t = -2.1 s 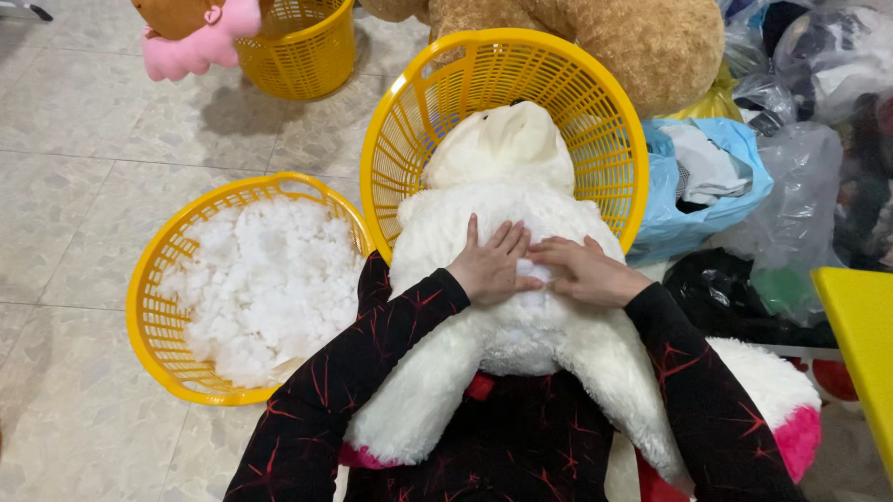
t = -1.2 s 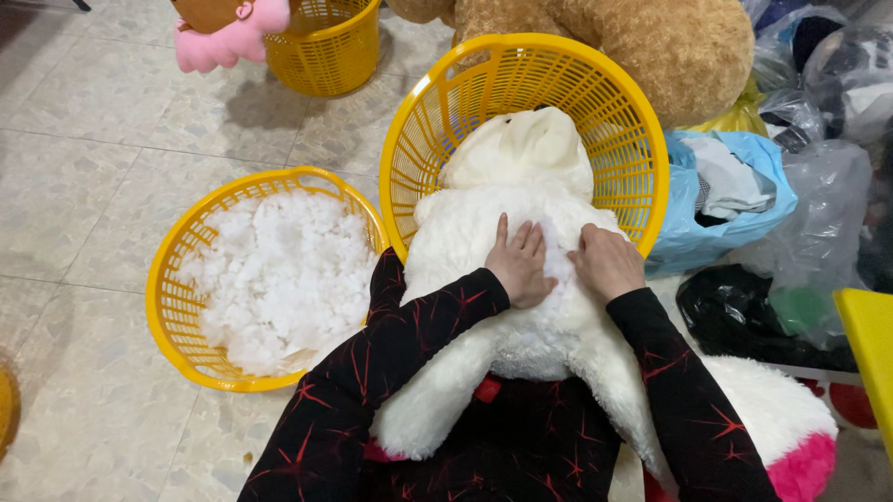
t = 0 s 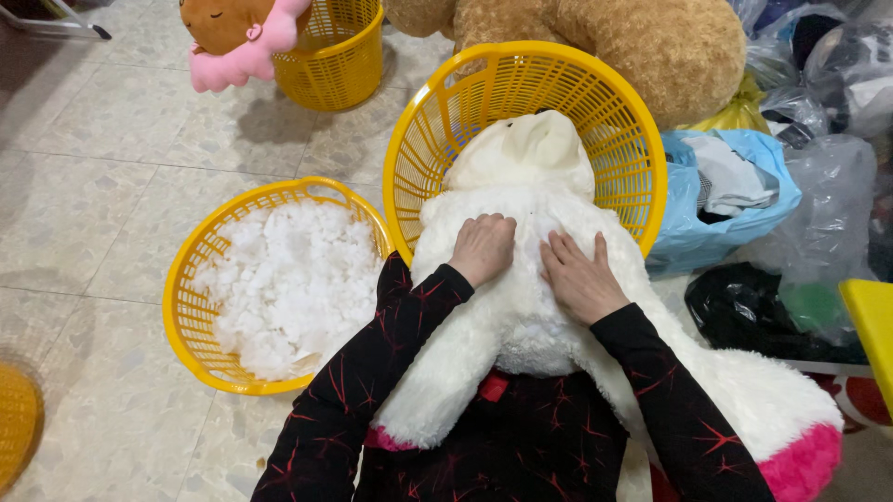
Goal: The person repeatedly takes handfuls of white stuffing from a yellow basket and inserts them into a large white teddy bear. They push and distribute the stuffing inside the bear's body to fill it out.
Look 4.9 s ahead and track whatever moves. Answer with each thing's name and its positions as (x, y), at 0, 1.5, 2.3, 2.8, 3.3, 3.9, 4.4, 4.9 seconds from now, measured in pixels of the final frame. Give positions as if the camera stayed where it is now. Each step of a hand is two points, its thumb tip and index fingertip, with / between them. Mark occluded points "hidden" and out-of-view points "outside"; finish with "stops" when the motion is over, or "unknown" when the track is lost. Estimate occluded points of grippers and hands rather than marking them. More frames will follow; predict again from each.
left hand: (510, 238)/(508, 236) (525, 322)/(526, 312) (500, 345)/(509, 325) (512, 353)/(517, 329) (509, 231)/(501, 200) (506, 238)/(489, 210) (530, 276)/(525, 245) (455, 217)/(431, 219)
right hand: (545, 273)/(547, 243) (555, 336)/(554, 294) (563, 367)/(545, 332) (556, 358)/(552, 333) (541, 281)/(542, 259) (544, 284)/(541, 280) (543, 286)/(543, 272) (610, 230)/(610, 228)

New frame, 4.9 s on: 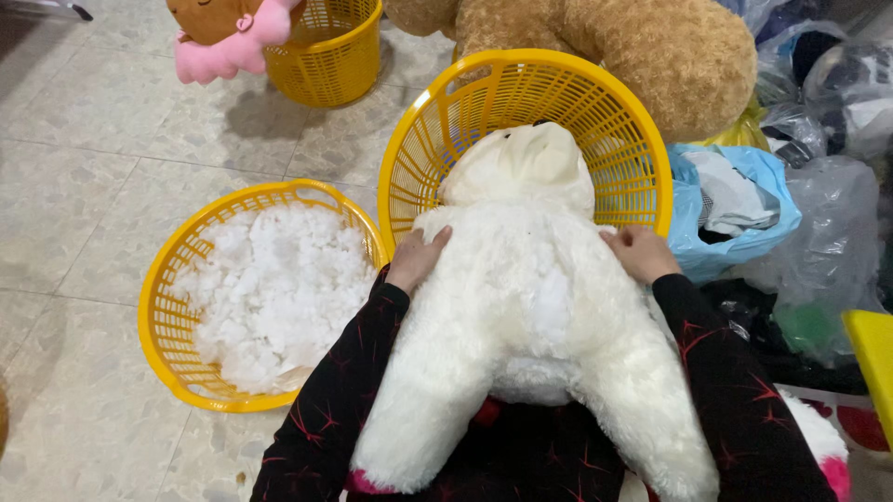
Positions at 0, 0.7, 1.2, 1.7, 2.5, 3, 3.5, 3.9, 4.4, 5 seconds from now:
large white teddy bear: (527, 279) (542, 265) (577, 269) (544, 269) (526, 257) (515, 262) (519, 267) (565, 262) (557, 252) (550, 278)
left hand: (451, 231)/(424, 231) (464, 253)/(462, 229) (488, 313)/(476, 254) (527, 289)/(481, 214) (469, 244)/(464, 228) (446, 336)/(470, 337) (466, 290)/(517, 278) (521, 360)/(509, 259) (499, 282)/(514, 263) (497, 164)/(504, 125)
right hand: (610, 248)/(609, 245) (612, 248)/(626, 225) (685, 272)/(688, 235) (622, 260)/(624, 241) (574, 236)/(594, 209) (584, 236)/(597, 215) (598, 318)/(609, 281) (668, 266)/(663, 247) (660, 255)/(639, 243) (513, 358)/(520, 331)

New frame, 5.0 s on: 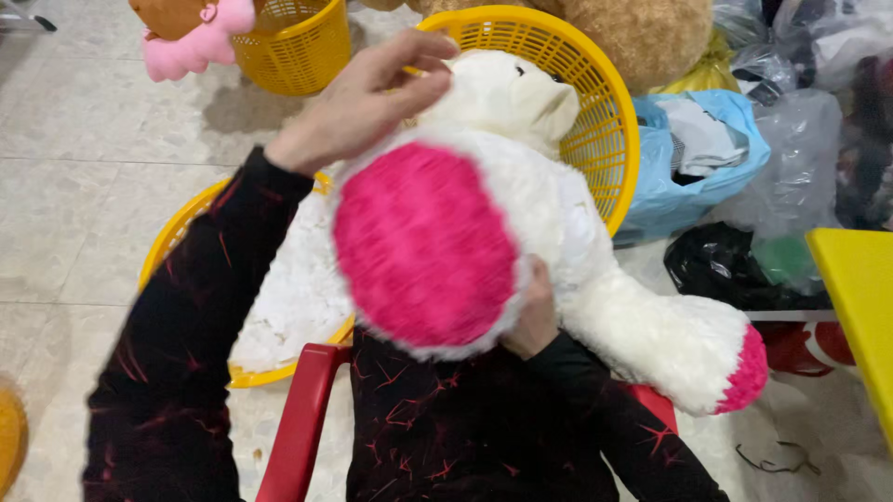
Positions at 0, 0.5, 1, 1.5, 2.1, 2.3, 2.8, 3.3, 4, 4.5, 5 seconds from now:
large white teddy bear: (509, 216) (488, 225) (478, 225) (481, 212) (470, 220) (473, 221) (472, 230) (476, 237) (480, 229) (503, 240) (512, 259)
left hand: (433, 87)/(443, 57) (511, 246)/(519, 229) (486, 294)/(484, 216) (470, 239)/(468, 237) (439, 250)/(458, 251) (432, 256)/(450, 251) (461, 262)/(452, 251) (501, 264)/(496, 267) (482, 286)/(479, 288) (507, 308)/(505, 306) (489, 319)/(482, 316)
right hand: (481, 294)/(485, 269) (494, 329)/(459, 288) (574, 241)/(579, 221) (483, 312)/(510, 295) (472, 332)/(479, 316) (477, 323)/(490, 310) (554, 208)/(565, 211) (542, 221)/(545, 227) (575, 303)/(587, 273) (606, 230)/(605, 221) (621, 250)/(626, 230)

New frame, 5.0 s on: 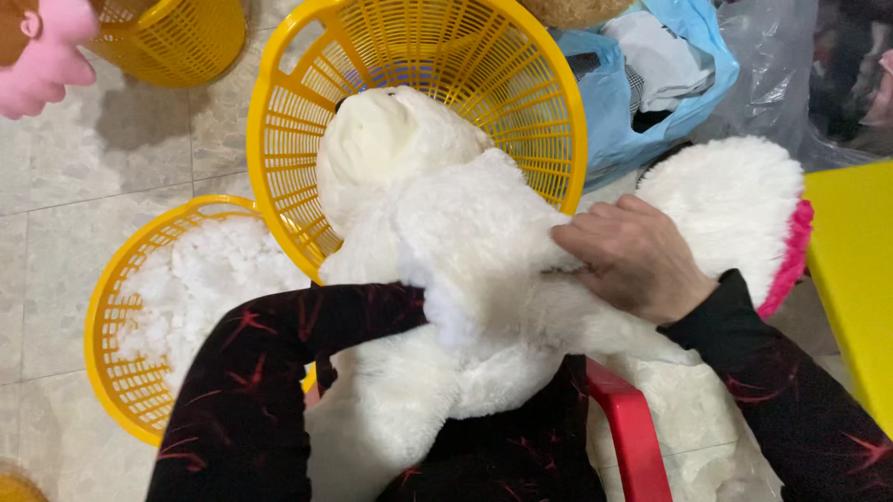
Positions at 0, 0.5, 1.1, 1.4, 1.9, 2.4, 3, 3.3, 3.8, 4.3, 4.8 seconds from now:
large white teddy bear: (453, 265) (449, 252) (428, 249) (435, 250) (434, 237) (447, 225) (440, 215) (420, 157) (409, 166) (416, 172) (426, 167)
left hand: (448, 319)/(442, 311) (429, 277)/(441, 274) (455, 300)/(455, 288) (468, 299)/(455, 293) (450, 270)/(451, 268) (390, 170)/(357, 184) (360, 168)/(313, 127) (355, 114)/(296, 59) (410, 239)/(412, 222) (402, 261)/(397, 261) (399, 271)/(396, 270)
right hand: (562, 269)/(565, 244) (583, 286)/(597, 233) (493, 229)/(502, 205) (507, 226)/(515, 227) (507, 197)/(524, 192) (495, 162)/(513, 160) (579, 181)/(580, 148) (507, 144)/(533, 96) (455, 227)/(437, 207) (446, 234)/(443, 219) (421, 213)/(419, 202)

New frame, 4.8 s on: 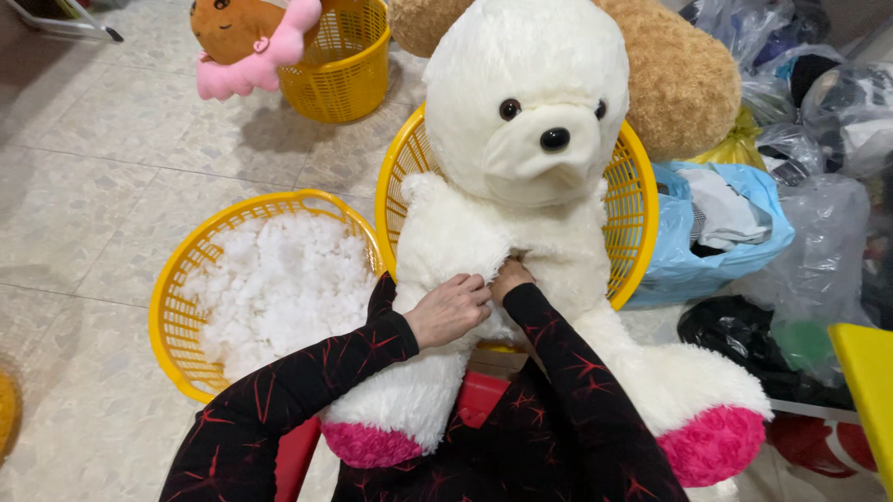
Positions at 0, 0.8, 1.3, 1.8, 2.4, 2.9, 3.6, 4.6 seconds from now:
left hand: (474, 315)/(470, 314) (529, 296)/(528, 286) (530, 296)/(530, 294) (487, 256)/(486, 248) (493, 296)/(494, 280) (504, 305)/(509, 282) (362, 287)/(369, 271) (523, 164)/(514, 139)
right hand: (489, 283)/(489, 274) (563, 283)/(565, 284) (567, 284)/(573, 277) (494, 278)/(497, 260) (534, 306)/(537, 298) (531, 308)/(535, 286) (529, 191)/(531, 190) (599, 179)/(589, 177)

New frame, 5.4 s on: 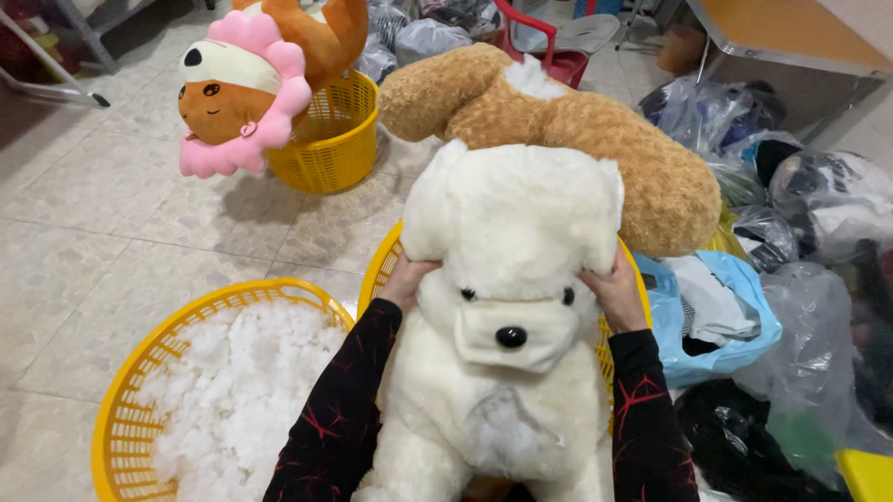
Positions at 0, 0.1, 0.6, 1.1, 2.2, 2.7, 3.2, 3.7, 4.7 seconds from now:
large white teddy bear: (502, 356) (497, 363) (493, 397) (496, 445) (499, 369) (493, 360) (516, 363) stops
left hand: (442, 264)/(440, 235) (430, 273)/(433, 245) (403, 312)/(413, 264) (484, 342)/(487, 266) (438, 301)/(405, 264) (421, 324)/(396, 309) (256, 440)/(211, 398) (301, 499)/(278, 427) (209, 470)/(207, 443)
right hand: (587, 269)/(596, 237) (624, 241)/(616, 237) (582, 277)/(577, 180) (565, 346)/(577, 295) (605, 318)/(597, 316) (578, 323)/(589, 315) (500, 387)/(502, 365) (254, 472)/(237, 427) (304, 378)/(320, 384)

